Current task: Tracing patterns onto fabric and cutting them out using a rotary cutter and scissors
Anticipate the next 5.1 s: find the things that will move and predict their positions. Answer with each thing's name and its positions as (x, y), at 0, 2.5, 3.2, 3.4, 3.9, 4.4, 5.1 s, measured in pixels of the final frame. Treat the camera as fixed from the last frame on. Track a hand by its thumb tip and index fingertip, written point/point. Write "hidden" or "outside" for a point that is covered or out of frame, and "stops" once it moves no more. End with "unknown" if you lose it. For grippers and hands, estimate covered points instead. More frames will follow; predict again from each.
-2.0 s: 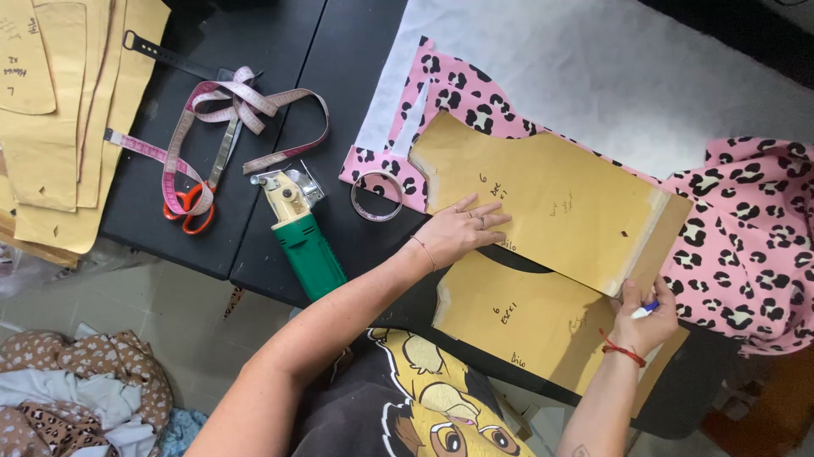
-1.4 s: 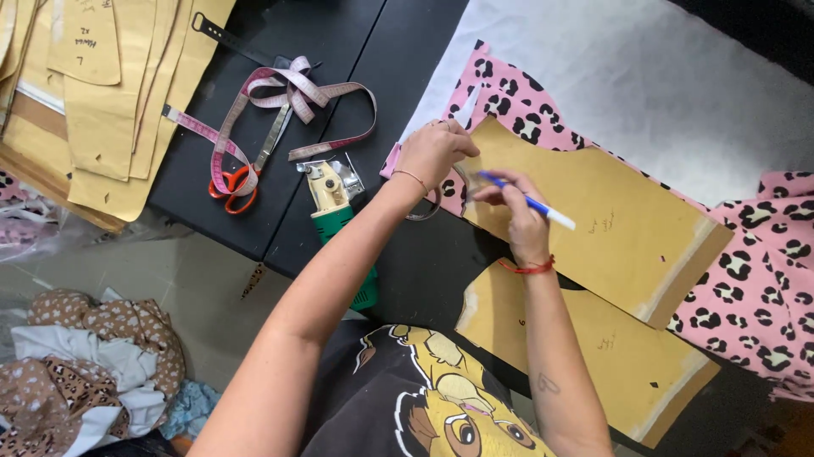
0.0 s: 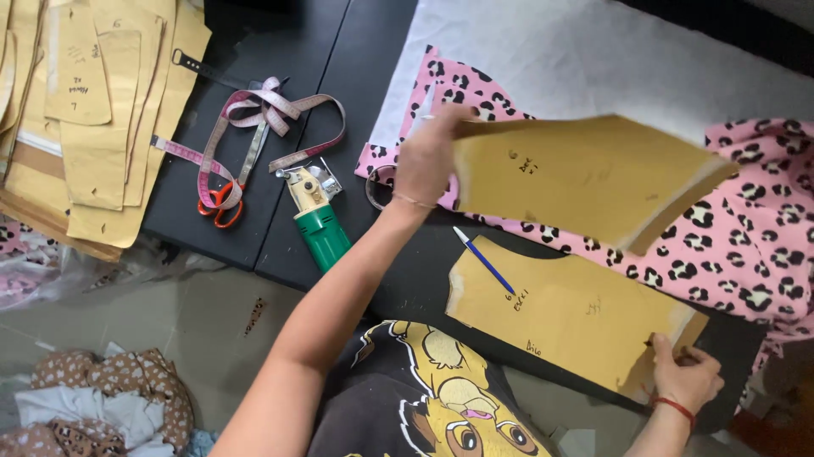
green electric rotary cutter: (319, 223) hidden (318, 232) (326, 220) (431, 303) (620, 430) (686, 367)
roll of masking tape: (384, 188) (384, 188) (384, 188) (384, 188) (384, 188) (351, 198) (345, 193)
left hand: (450, 134)/(471, 118) outside (272, 339)/(273, 338) (227, 310)/(229, 315) (304, 255)/(306, 254) (377, 220)/(381, 203) (640, 301)/(681, 285)
right hand: (661, 339)/(687, 355) outside (314, 287)/(329, 262) (313, 262)/(339, 230) (406, 327)/(436, 289) (600, 422)/(610, 420) (666, 352)/(689, 361)

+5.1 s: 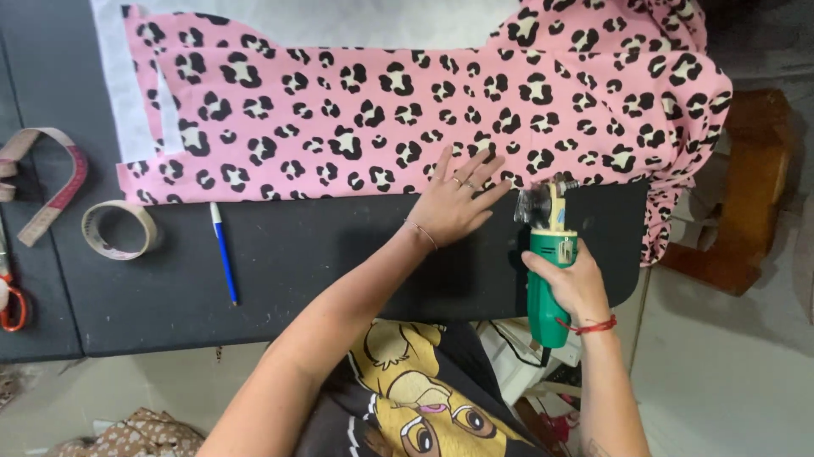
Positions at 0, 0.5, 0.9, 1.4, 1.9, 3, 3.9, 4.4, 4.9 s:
green electric rotary cutter: (551, 260) (555, 236) (559, 206) (562, 163) (565, 120) (583, 40) (475, 15) (413, 10) (419, 10)
left hand: (491, 210)/(514, 182) (490, 207)/(513, 177) (490, 206)/(512, 176) (491, 206)/(513, 175) (493, 188)/(507, 168) (481, 169)/(484, 167) (477, 168)/(476, 170) (478, 172)/(478, 175) (395, 130)/(400, 127)
right hand: (520, 258)/(552, 253) (523, 232)/(554, 228) (526, 205)/(555, 200) (527, 166)/(557, 159) (529, 123)/(558, 117) (600, 75)/(574, 26) (493, 51)/(477, 13) (432, 42)/(414, 6) (435, 48)/(421, 16)

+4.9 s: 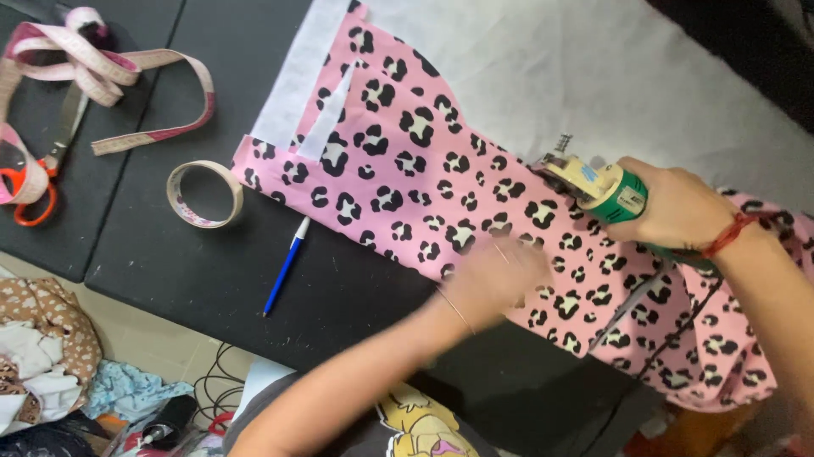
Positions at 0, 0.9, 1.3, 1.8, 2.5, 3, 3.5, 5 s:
green electric rotary cutter: (613, 194) (652, 224) (698, 366) (419, 385) (272, 302) (295, 271) (299, 247) (299, 164)
left hand: (522, 271)/(529, 273) (492, 171)/(458, 102) (493, 172)/(459, 105) (255, 276)/(290, 260) (278, 232)/(286, 197) (272, 210)/(280, 194) (261, 167)/(258, 166) (256, 172)/(248, 157)
right hand: (609, 238)/(608, 195) (647, 275)/(657, 225) (659, 386)/(677, 338) (389, 400)/(421, 369) (228, 279)/(291, 292) (253, 249)/(314, 260) (252, 233)/(322, 231) (270, 115)/(319, 159)

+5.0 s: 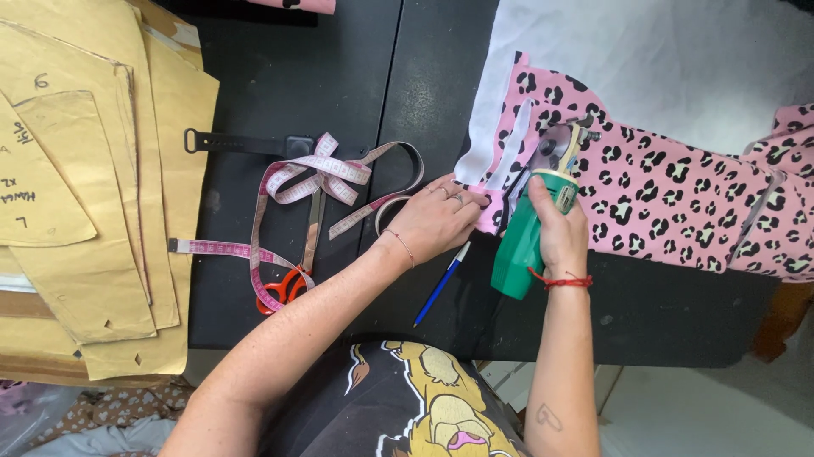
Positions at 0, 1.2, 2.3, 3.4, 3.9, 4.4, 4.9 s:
green electric rotary cutter: (544, 203) (787, 171) (744, 159) (724, 113) (706, 110) (705, 112) (693, 119)
left hand: (478, 219)/(474, 210) (608, 279)/(630, 252) (629, 267)/(648, 239) (625, 266)/(640, 243) (646, 237)/(636, 235) (633, 211)/(655, 154) (610, 199)/(632, 172)
right hand: (527, 175)/(540, 193) (784, 216)/(781, 163) (753, 191)/(729, 145) (748, 147)/(715, 110) (733, 136)/(687, 104) (734, 133)/(687, 105) (725, 136)/(680, 112)

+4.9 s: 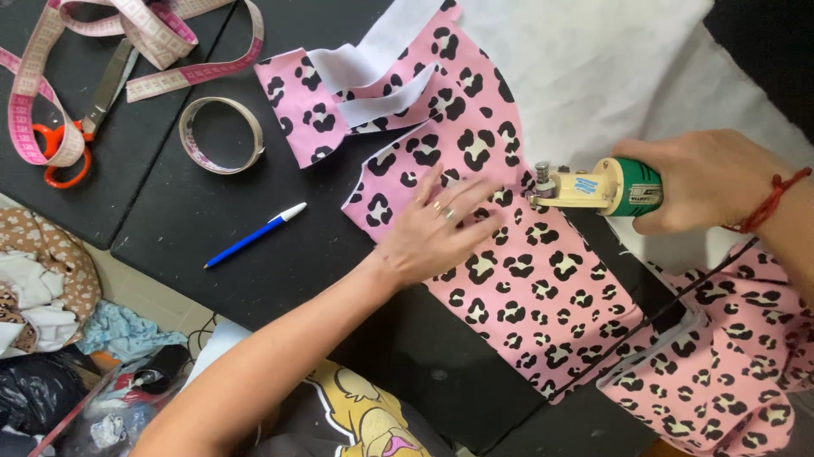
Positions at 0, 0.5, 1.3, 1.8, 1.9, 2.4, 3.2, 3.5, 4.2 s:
green electric rotary cutter: (621, 187) (604, 193) (564, 197) (529, 178) (524, 171) (496, 136) (531, 456) outside (570, 438)
cut pink leopard-print garment piece: hidden hidden hidden hidden hidden hidden (517, 316) (481, 332) (449, 349)
left hand: (484, 231)/(507, 205) (456, 230)/(466, 218) (454, 229)/(466, 218) (450, 230)/(476, 211) (451, 230)/(475, 211) (444, 221)/(457, 205) (404, 235)/(400, 207) (329, 286)/(314, 280) (281, 344)/(296, 332)
right hand: (643, 223)/(612, 173) (615, 236)/(599, 179) (554, 244)/(562, 190) (503, 223)/(535, 177) (496, 217)/(529, 171) (460, 182)/(500, 142) (502, 454)/outside (537, 448)/outside (500, 359)/(525, 352)

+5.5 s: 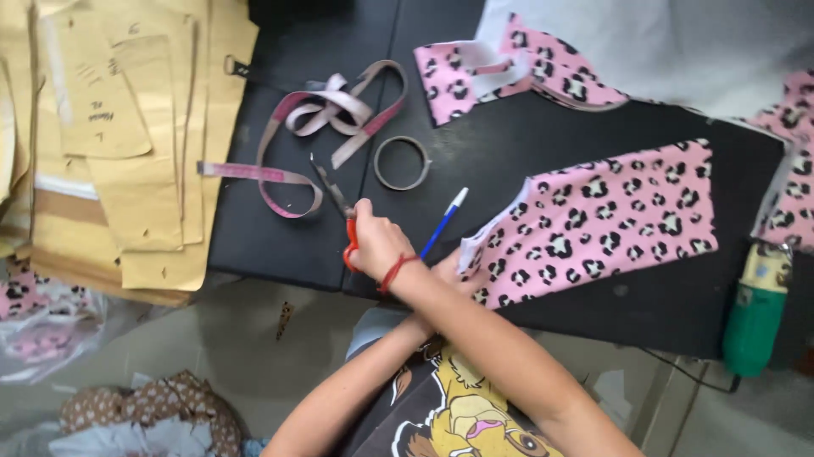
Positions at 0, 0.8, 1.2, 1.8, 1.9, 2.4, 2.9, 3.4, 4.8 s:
orange-handled scissors: (348, 216) (740, 362) (669, 374) (659, 361) (655, 353) (635, 341) (631, 329) (645, 319) (697, 288)
cut pink leopard-print garment piece: (591, 222) outside (616, 240) (614, 239) (607, 239) (599, 234) (603, 242) (633, 257) (615, 270)
left hand: (485, 273)/(475, 254) outside (581, 360)/(573, 327) (577, 365)/(569, 350) (572, 368)/(566, 354) (552, 365)/(552, 355) (555, 366)/(545, 365) (592, 378)/(570, 374) (545, 370)/(524, 366)
right hand: (358, 252)/(357, 220) (709, 379)/(709, 370) (681, 390)/(651, 393) (707, 382)/(635, 373) (707, 372)/(632, 357) (670, 361)/(615, 347) (667, 347)/(611, 334) (683, 341)/(630, 330) (739, 316)/(670, 282)

